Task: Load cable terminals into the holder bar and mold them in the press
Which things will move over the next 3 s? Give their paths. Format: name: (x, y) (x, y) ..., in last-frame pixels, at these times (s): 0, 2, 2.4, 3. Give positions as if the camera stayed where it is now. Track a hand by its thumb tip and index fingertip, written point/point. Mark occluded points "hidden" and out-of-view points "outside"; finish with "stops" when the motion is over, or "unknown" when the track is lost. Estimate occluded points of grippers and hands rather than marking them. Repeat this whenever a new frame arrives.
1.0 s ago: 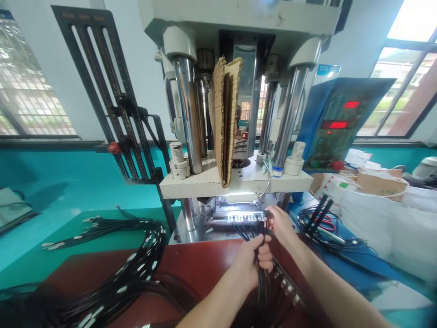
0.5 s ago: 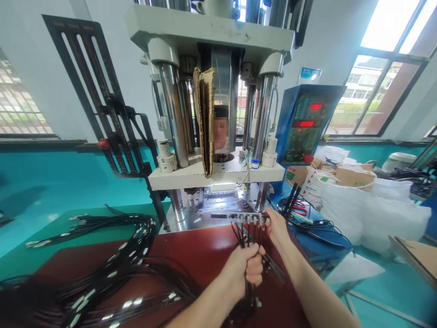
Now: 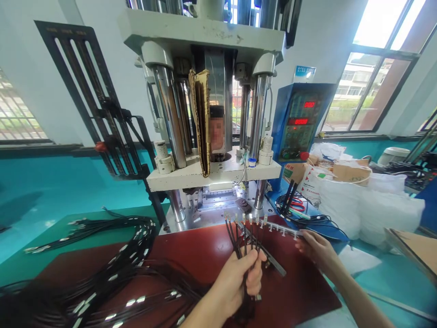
metal holder bar: (273, 227) hidden hidden (274, 236)
clear plastic runner strip: (277, 229) hidden hidden (275, 238)
left hand: (258, 250)/(263, 259) (136, 248)/(139, 247) (171, 266)/(180, 255) (181, 262)/(194, 256)

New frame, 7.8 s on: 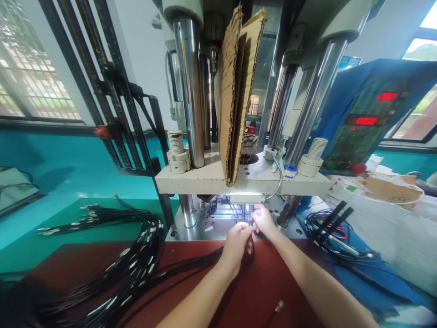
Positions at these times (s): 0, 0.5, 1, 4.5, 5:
left hand: (253, 227)/(253, 235) (245, 229)/(244, 238) (243, 227)/(243, 237) (236, 213)/(236, 218) (237, 213)/(237, 218)
right hand: (254, 214)/(253, 207) (258, 209)/(254, 208) (247, 203)/(249, 213) (256, 203)/(252, 205) (253, 201)/(251, 204)

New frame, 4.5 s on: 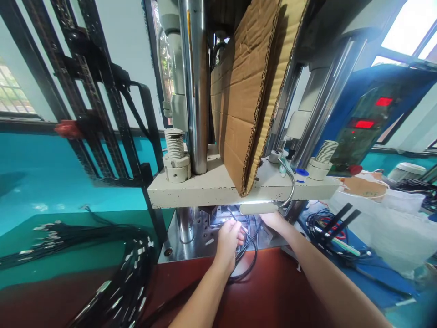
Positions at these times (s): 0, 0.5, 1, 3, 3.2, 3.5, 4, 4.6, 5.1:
black cable bundle with terminals: (240, 253) (242, 253) (243, 260) (233, 258) (239, 253) stops
left hand: (242, 222)/(241, 228) (242, 222)/(242, 228) (240, 220)/(240, 224) (226, 213)/(228, 209) (227, 213)/(229, 207) (238, 223)/(250, 216) (235, 219)/(244, 212) (251, 218)/(249, 209) (236, 220)/(236, 208)
right hand: (258, 208)/(254, 210) (254, 206)/(251, 209) (246, 208)/(243, 211) (231, 205)/(229, 205) unknown

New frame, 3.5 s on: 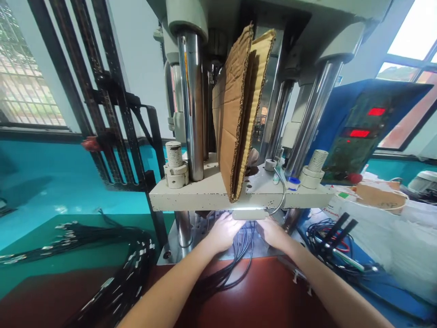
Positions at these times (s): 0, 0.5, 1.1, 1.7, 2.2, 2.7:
left hand: (234, 230)/(247, 223) (231, 225)/(241, 219) (247, 225)/(247, 216) (233, 226)/(233, 215) (230, 228)/(231, 214) (232, 230)/(232, 214)

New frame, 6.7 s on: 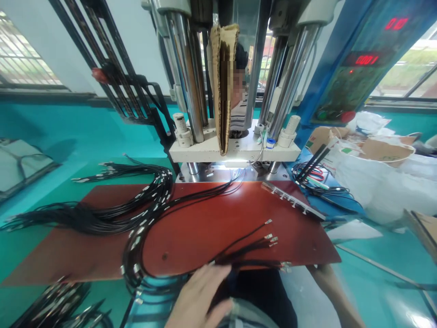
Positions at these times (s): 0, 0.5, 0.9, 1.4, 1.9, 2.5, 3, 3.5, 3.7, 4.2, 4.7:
metal holder bar: (294, 200) (294, 200) (294, 200) (294, 200) (286, 197) (275, 206) (279, 210) (285, 210) (285, 210) (271, 215) (263, 204)
black cable bundle with metal terminals: (246, 249) (250, 244) (262, 238) (252, 234) (246, 219) (246, 219) (246, 208) (247, 208) (247, 209) (245, 218) (252, 226)
clear plastic runner strip: (290, 200) (290, 200) (290, 200) (290, 200) (285, 198) (280, 205) (279, 208) hidden hidden hidden hidden
left hand: (234, 291)/(235, 255) (246, 250)/(248, 244) (267, 245)/(262, 249) (277, 230)/(271, 236) (266, 218)/(258, 218) (265, 216)/(256, 216) (263, 202)/(260, 201) (259, 205)/(256, 205) (261, 207)/(257, 206) (263, 217)/(254, 217) (274, 229)/(267, 230)
right hand: (307, 257)/(305, 251) (323, 277)/(318, 260) (309, 226)/(300, 208) (266, 213)/(259, 197) (303, 207)/(297, 208) (291, 206)/(297, 204) (300, 211)/(306, 211) unknown

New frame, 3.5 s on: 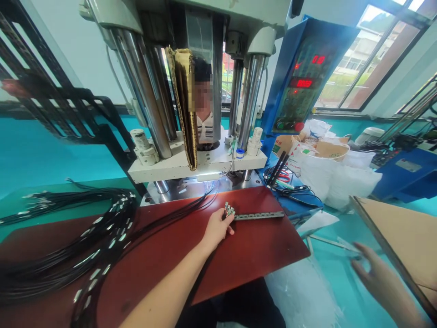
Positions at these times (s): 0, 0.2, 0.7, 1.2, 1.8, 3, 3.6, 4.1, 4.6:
metal holder bar: (258, 216) (258, 216) (247, 223) (237, 214) (237, 210) (238, 210) (236, 209) stops
black cable bundle with metal terminals: (224, 220) (224, 221) (222, 232) (230, 239) (231, 239) (231, 237) (230, 235) (227, 235) (222, 235)
left hand: (235, 215)/(232, 216) (236, 217)/(233, 216) (237, 228)/(230, 230) (249, 239)/(243, 240) (251, 239)/(247, 240) (247, 232)/(241, 238) (248, 230)/(241, 236) (245, 226)/(238, 232) (238, 222)/(232, 229)

